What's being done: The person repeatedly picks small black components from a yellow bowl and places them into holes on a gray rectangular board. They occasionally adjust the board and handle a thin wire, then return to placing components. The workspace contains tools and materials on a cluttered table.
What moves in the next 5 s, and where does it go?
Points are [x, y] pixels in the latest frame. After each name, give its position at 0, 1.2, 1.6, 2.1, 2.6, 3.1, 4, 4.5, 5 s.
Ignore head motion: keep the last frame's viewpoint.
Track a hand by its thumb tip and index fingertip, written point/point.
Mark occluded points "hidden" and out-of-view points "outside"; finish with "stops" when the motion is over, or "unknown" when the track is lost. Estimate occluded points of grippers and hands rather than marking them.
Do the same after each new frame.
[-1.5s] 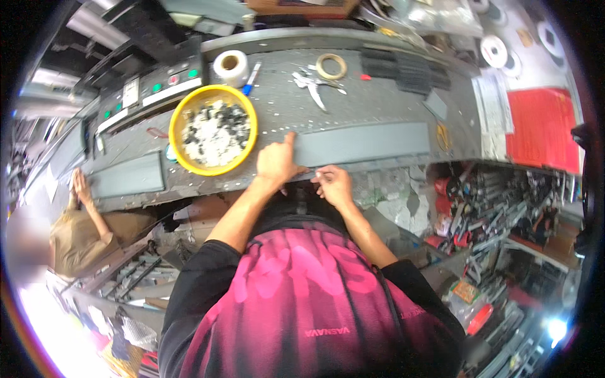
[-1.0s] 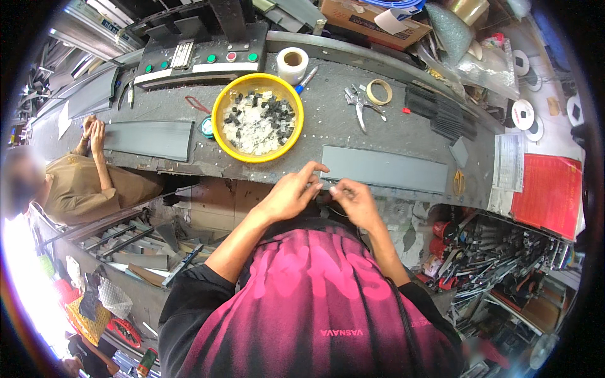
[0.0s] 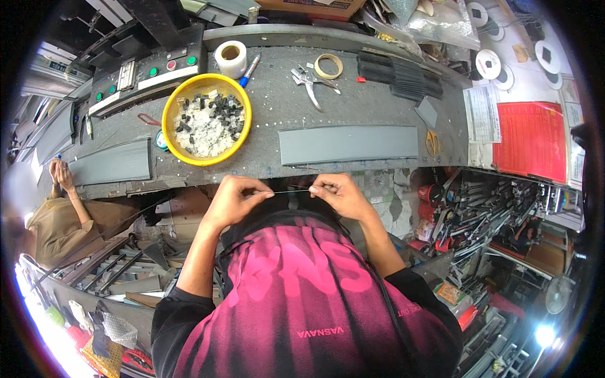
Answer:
thin metal needle with thread: [297, 191] [331, 163] [320, 161] [288, 153] [271, 161] [277, 160] [274, 156] [273, 157] [278, 158]
small whitish plastic piece: hidden hidden hidden [211, 119] [248, 160] [254, 158] [257, 157] [258, 156] [272, 162]
left hand: [270, 196]/[270, 192] [207, 123]/[202, 119] [208, 128]/[205, 124] [211, 124]/[209, 124] [240, 168]/[238, 153] [247, 169]/[244, 154] [250, 169]/[247, 151] [251, 167]/[248, 149] [272, 170]/[265, 155]
right hand: [310, 191]/[314, 195] [345, 153]/[342, 158] [327, 158]/[327, 161] [296, 158]/[299, 156] [280, 166]/[281, 159] [287, 167]/[292, 162] [281, 165]/[283, 154] stops

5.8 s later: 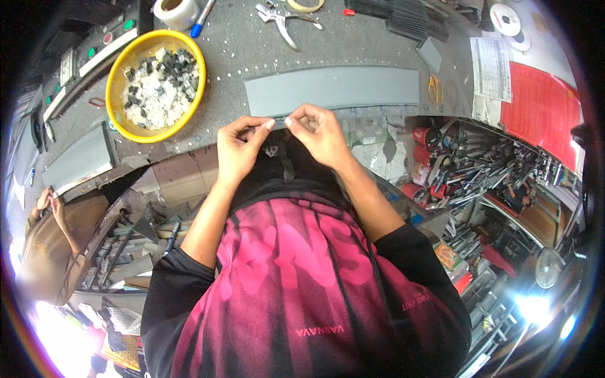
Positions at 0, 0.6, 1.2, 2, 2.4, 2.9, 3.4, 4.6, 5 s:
small whitish plastic piece: [276, 123] [286, 128] stops
left hand: [270, 127]/[269, 124] [285, 134]/[281, 128] [284, 133]/[282, 128] [286, 131]/[283, 127] stops

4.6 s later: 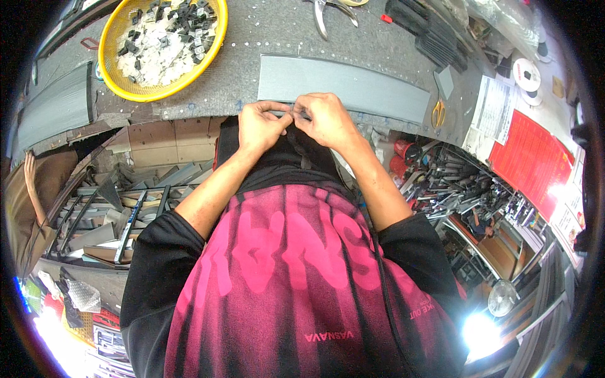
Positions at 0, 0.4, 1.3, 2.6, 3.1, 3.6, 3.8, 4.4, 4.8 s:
thin metal needle with thread: [293, 112] [293, 112] [302, 113] [292, 46] [279, 42] [276, 28] outside [288, 49] [268, 37]
gray rectangular pleated board: [347, 85] [347, 85] [347, 85] [369, 91] [366, 85] [365, 85] [364, 87] [363, 87] [356, 85]
left hand: [288, 117]/[286, 111] [289, 120]/[288, 112] [292, 129]/[292, 128] [271, 109]/[274, 100] [269, 113]/[273, 105] [274, 117]/[276, 108] [275, 122]/[277, 114] [281, 121]/[281, 114] [281, 120]/[278, 115]
right hand: [298, 117]/[299, 112] [297, 116]/[301, 111] [311, 115]/[321, 111] [297, 48]/[305, 47] [281, 40]/[286, 38] [279, 24]/[281, 28] outside [291, 47]/[302, 44] [267, 34]/[273, 37]

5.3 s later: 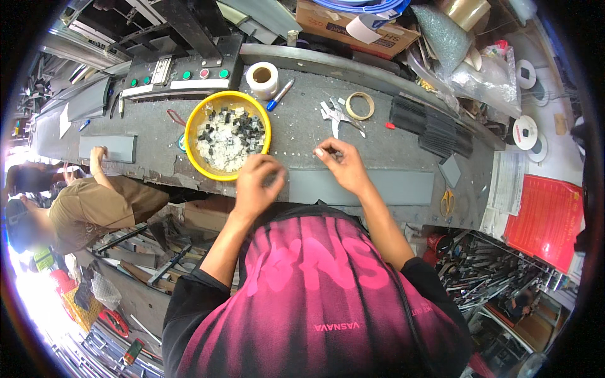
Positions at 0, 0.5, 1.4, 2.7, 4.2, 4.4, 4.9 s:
thin metal needle with thread: [314, 153] [297, 155] [306, 161] [300, 162] stops
left hand: [279, 176]/[277, 171] [237, 144]/[233, 139] [299, 162]/[296, 152] stops
right hand: [316, 150]/[319, 152] [299, 154]/[299, 157] [309, 163]/[314, 162] [302, 167]/[309, 164] stops

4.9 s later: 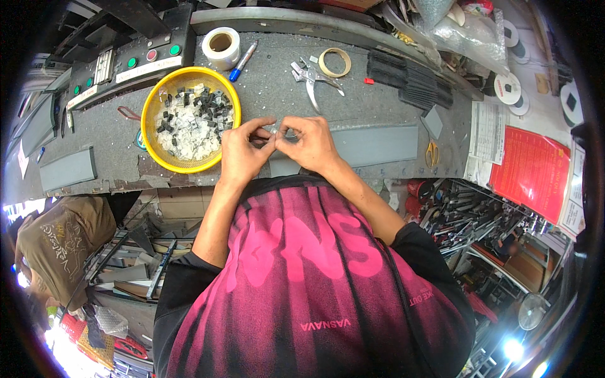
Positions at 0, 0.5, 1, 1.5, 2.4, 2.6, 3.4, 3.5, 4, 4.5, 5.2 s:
thin metal needle with thread: [276, 135] [277, 133] [275, 130] [277, 136] [278, 132] [278, 132] [278, 127] [278, 127] [280, 126] [314, 115] [322, 116]
left hand: [275, 138]/[273, 121] [272, 136]/[270, 127] [266, 136]/[268, 126] [271, 141]/[269, 136] [270, 136]/[271, 130] [269, 137]/[272, 134] [273, 133]/[270, 130] [274, 133]/[270, 129] [272, 121]/[270, 119] [299, 130]/[297, 127] [298, 132]/[297, 130]
right hand: [278, 142]/[285, 135] [278, 139]/[285, 134] [277, 131]/[280, 129] [280, 138]/[282, 138] [282, 135]/[284, 136] [281, 135]/[283, 136] [280, 133]/[282, 124] [282, 131]/[285, 122] [286, 130]/[290, 125] [315, 116]/[316, 114] [324, 118]/[323, 114]

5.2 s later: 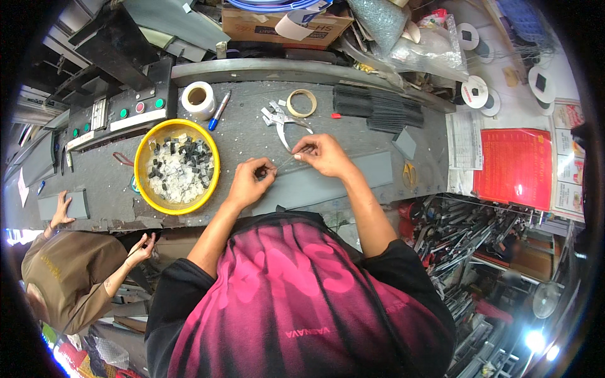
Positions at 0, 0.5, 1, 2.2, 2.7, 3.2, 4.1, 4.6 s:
thin metal needle with thread: [294, 155] [292, 152] [292, 151] [288, 147] [280, 164] [275, 165] [271, 177] [280, 165]
left hand: [274, 173]/[273, 170] [277, 164]/[276, 153] [284, 165]/[285, 162] [276, 162]/[277, 163] [274, 166]/[276, 162] [272, 169]/[272, 168] [271, 176]/[272, 176] [277, 172]/[275, 170]
right hand: [296, 157]/[295, 153] [295, 152]/[299, 148] [294, 151]/[296, 147] [288, 148]/[292, 145] [283, 165]/[286, 163] [278, 166]/[277, 164] [273, 181]/[279, 172] [282, 168]/[284, 165]

